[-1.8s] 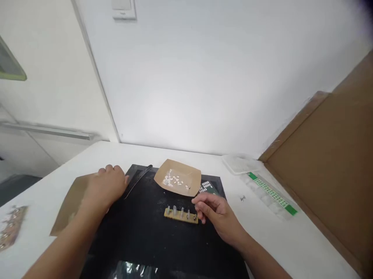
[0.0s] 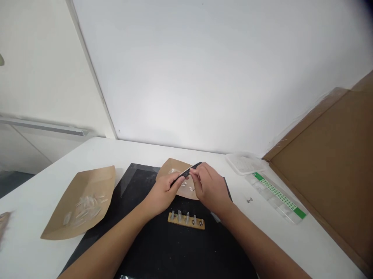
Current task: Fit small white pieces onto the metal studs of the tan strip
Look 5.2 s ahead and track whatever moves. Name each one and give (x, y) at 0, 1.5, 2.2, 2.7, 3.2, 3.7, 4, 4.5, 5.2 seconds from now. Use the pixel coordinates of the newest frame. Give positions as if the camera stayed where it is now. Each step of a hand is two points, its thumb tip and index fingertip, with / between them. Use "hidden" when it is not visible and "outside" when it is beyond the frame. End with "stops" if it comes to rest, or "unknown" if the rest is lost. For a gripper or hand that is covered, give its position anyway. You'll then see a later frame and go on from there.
small clear nail tip: (189, 172) (187, 166) (188, 170) (184, 173) (184, 174) (189, 171) (194, 185) stops
left hand: (185, 176)/(187, 182) (179, 172)/(179, 186) (181, 175)/(180, 188) (180, 175)/(176, 189) (180, 175)/(179, 189) (179, 173)/(182, 179) (184, 179)/(190, 180) (186, 181)/(188, 171) (197, 187)/(196, 191)
right hand: (193, 172)/(194, 178) (190, 166)/(191, 176) (189, 169)/(191, 175) (186, 170)/(190, 177) (187, 170)/(190, 177) (191, 171)/(192, 176) (197, 182)/(197, 184) (196, 182)/(200, 186) (204, 194)/(195, 188)

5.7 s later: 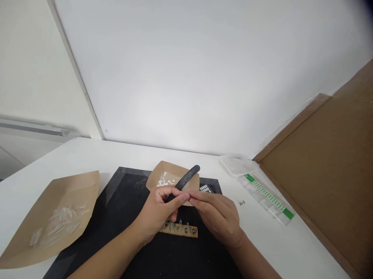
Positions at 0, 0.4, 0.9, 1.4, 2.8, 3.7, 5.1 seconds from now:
black nail file: (182, 183) (181, 181) (185, 181) (189, 189) (181, 182) (153, 166) (136, 191)
small clear nail tip: (189, 196) (189, 195) (192, 194) (191, 189) (184, 182) (189, 186) (192, 206)
left hand: (190, 192)/(187, 202) (189, 192)/(190, 198) (177, 188)/(182, 178) (182, 195)/(188, 191) (177, 190)/(182, 186) (151, 170)/(150, 159) (193, 202)/(193, 199)
right hand: (197, 202)/(187, 201) (192, 195)/(189, 195) (198, 192)/(195, 192) (196, 189)/(193, 197) (191, 181)/(187, 190) (193, 182)/(198, 176) (181, 217)/(197, 212)

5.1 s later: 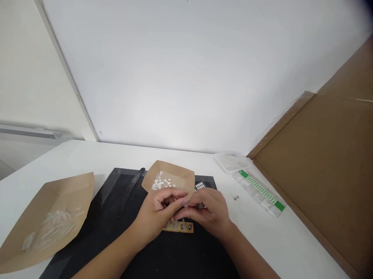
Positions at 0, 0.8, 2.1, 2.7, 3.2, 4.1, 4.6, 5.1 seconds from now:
tan strip with metal studs and clear tips: (176, 227) (176, 227) (177, 227) hidden hidden (183, 228) stops
small clear nail tip: (186, 201) (190, 208) hidden hidden hidden (186, 224) stops
left hand: (187, 198)/(188, 195) (195, 206)/(188, 211) (184, 211)/(189, 203) (190, 241)/(194, 232) (189, 238)/(194, 232) (177, 215)/(194, 200) (174, 205)/(191, 199) (175, 204)/(184, 204)
right hand: (176, 213)/(191, 207) (184, 234)/(190, 210) (186, 243)/(196, 223) (186, 243)/(194, 224) (187, 244)/(194, 222) (190, 238)/(193, 231) (189, 232)/(196, 233) (189, 232)/(197, 235)

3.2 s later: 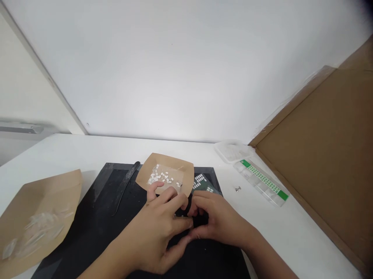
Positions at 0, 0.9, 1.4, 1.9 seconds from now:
left hand: (189, 237)/(194, 230) (174, 216)/(193, 200) (170, 204)/(190, 197) (173, 202)/(183, 201)
right hand: (187, 241)/(194, 218) (190, 236)/(193, 229) (188, 229)/(196, 230) (189, 229)/(197, 231)

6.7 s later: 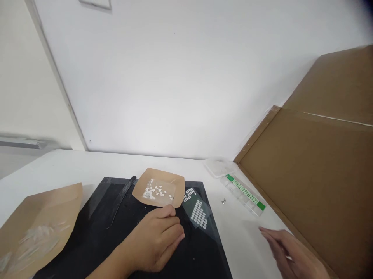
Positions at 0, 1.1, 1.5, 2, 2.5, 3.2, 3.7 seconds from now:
left hand: (180, 233)/(181, 244) (187, 234)/(191, 232) (184, 227)/(178, 230) (164, 196)/(171, 189) (162, 193)/(166, 189) (180, 216)/(185, 205) (168, 210)/(182, 192)
right hand: (268, 238)/(263, 236) (205, 193)/(199, 193) (193, 201)/(190, 201) (192, 206)/(180, 200) (195, 200)/(187, 202) (211, 218)/(181, 214) (202, 225)/(184, 200)

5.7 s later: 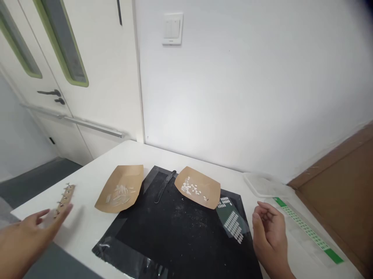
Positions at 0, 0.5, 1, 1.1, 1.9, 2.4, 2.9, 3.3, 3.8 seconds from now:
tan strip with metal studs: (64, 203) (107, 204) (151, 206) (186, 220) (217, 247) (213, 246) stops
right hand: (253, 212)/(258, 202) (250, 214)/(256, 203) (247, 214)/(250, 202) (248, 214)/(249, 203) (245, 216)/(234, 203) (232, 223)/(227, 212) (231, 228)/(226, 214) (230, 231)/(225, 217) (226, 246)/(220, 228)

